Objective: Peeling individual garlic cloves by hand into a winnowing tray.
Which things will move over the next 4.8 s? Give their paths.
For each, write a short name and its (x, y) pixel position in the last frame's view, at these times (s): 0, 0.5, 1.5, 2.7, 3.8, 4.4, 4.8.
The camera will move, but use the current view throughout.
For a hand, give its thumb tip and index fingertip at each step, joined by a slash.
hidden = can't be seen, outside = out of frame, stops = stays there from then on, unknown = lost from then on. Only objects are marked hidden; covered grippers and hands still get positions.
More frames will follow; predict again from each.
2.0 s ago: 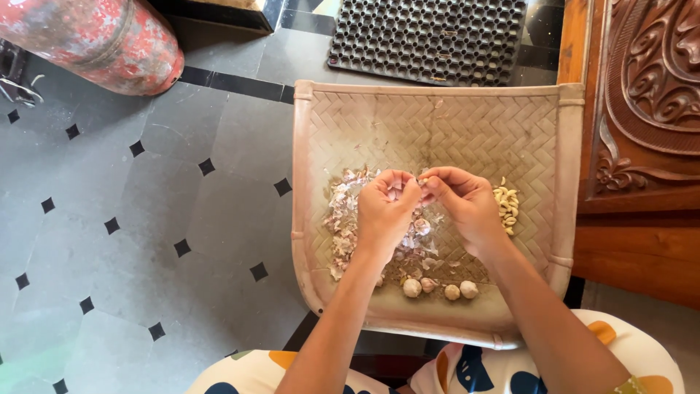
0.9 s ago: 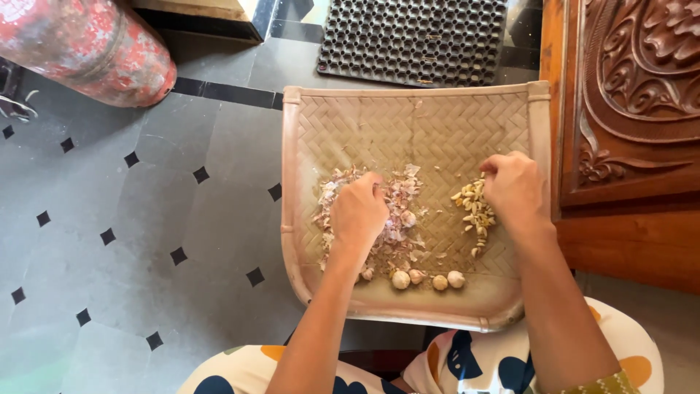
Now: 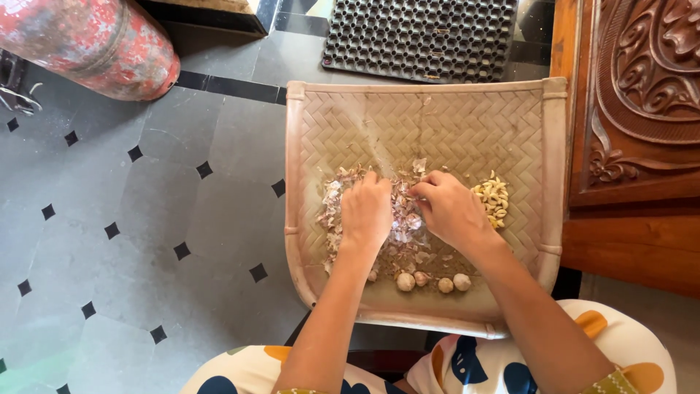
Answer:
left hand: (381, 196)/(385, 193) (388, 196)/(391, 194) (410, 181)/(412, 183) (412, 173)/(412, 176) (410, 174)/(412, 177) (423, 181)/(424, 185) (420, 172)/(420, 171)
right hand: (417, 202)/(412, 194) (417, 200)/(413, 191) (421, 179)/(417, 175) (422, 174)/(417, 170) (420, 185)/(413, 174) (428, 184)/(420, 169) (432, 170)/(426, 165)

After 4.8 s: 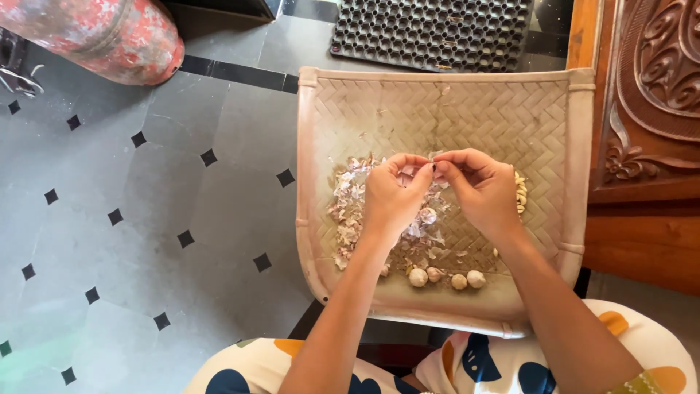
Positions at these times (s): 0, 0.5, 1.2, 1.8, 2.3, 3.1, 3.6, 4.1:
small garlic clove: (433, 163) (431, 166) (426, 175) (435, 163) (431, 164) (433, 167) (433, 169) (430, 187)
left hand: (430, 167)/(430, 166) (431, 170)/(434, 171) (423, 181)/(422, 185) (414, 169)/(415, 162) (431, 170)/(434, 168) (422, 167)/(426, 160) (426, 171)/(427, 170) (421, 189)/(429, 189)
right hand: (443, 165)/(436, 159) (443, 172)/(439, 165) (438, 181)/(432, 173) (447, 164)/(438, 159) (440, 167)/(435, 164) (444, 169)/(440, 154) (444, 169)/(442, 152) (443, 189)/(434, 178)

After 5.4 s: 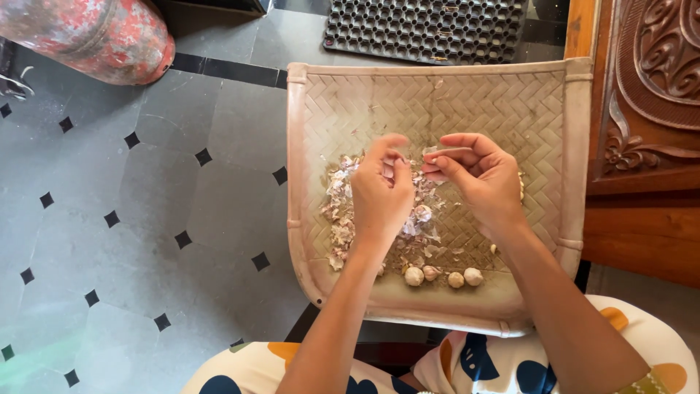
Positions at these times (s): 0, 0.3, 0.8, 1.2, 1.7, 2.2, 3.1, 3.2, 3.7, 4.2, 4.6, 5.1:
small garlic clove: (430, 160) (428, 160) (428, 165) (428, 162) (433, 159) (505, 165) hidden hidden hidden hidden hidden hidden
partial white garlic bulb: (422, 213) (422, 213) (422, 213) (422, 213) (422, 213) (422, 213) (443, 207) (443, 198) (440, 194) (438, 189) stops
left hand: (399, 157)/(402, 144) (410, 155)/(413, 167) (425, 164)/(422, 166) (423, 163)/(427, 166) (409, 158)/(411, 158) (403, 175)/(410, 175) (392, 177)/(393, 176) (395, 178)/(394, 176) (390, 197)/(396, 189) (395, 190)/(397, 184) (419, 169)/(422, 173) (422, 172)/(428, 173)
right hand: (441, 158)/(441, 141) (440, 160)/(444, 141) (436, 164)/(445, 140) (435, 161)/(443, 142) (445, 157)/(455, 136) (510, 163)/(510, 147) (438, 218)/(426, 201) (439, 208)/(430, 193) (428, 189)/(422, 183) (416, 207)/(422, 200) (433, 173)/(427, 165) (437, 168)/(433, 166)

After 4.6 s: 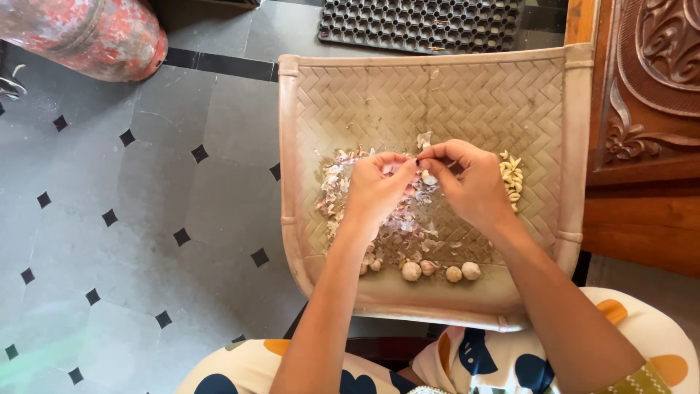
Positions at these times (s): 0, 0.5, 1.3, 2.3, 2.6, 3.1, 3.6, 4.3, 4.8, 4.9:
partial white garlic bulb: (429, 177) (429, 177) (426, 174) (425, 163) (425, 161) (425, 158) hidden hidden hidden hidden
small garlic clove: hidden hidden hidden hidden hidden (385, 175) (413, 164) (415, 163) (416, 153) (417, 154)
left hand: (413, 162)/(416, 166) (416, 165)/(423, 166) (399, 153)/(400, 150) (368, 157)/(369, 156) (358, 195)/(367, 190) (383, 187)/(377, 181) (406, 165)/(407, 165) (407, 162)/(413, 160) (414, 158)/(416, 158) (413, 156)/(416, 159)
right hand: (427, 165)/(421, 158) (431, 161)/(427, 158) (422, 166)/(419, 158) (421, 179)/(418, 172) (423, 185)/(403, 179) (398, 190)/(390, 173) (419, 160)/(415, 152) (430, 158)/(422, 152) (424, 153)/(421, 145) (424, 155)/(423, 145)

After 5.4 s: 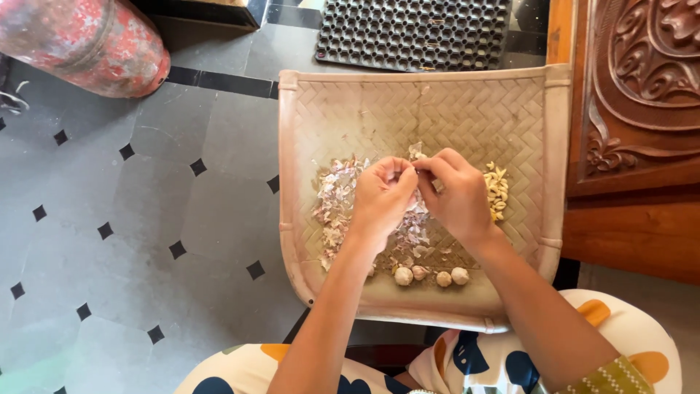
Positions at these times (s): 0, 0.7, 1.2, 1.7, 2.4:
left hand: (415, 171)/(419, 174) (408, 177)/(397, 178) (418, 185)/(413, 183) (423, 190)/(416, 185) (408, 173)/(405, 170)
right hand: (419, 172)/(417, 163) (426, 168)/(422, 162) (426, 168)/(423, 165) (424, 172)/(421, 169) (416, 190)/(407, 181)

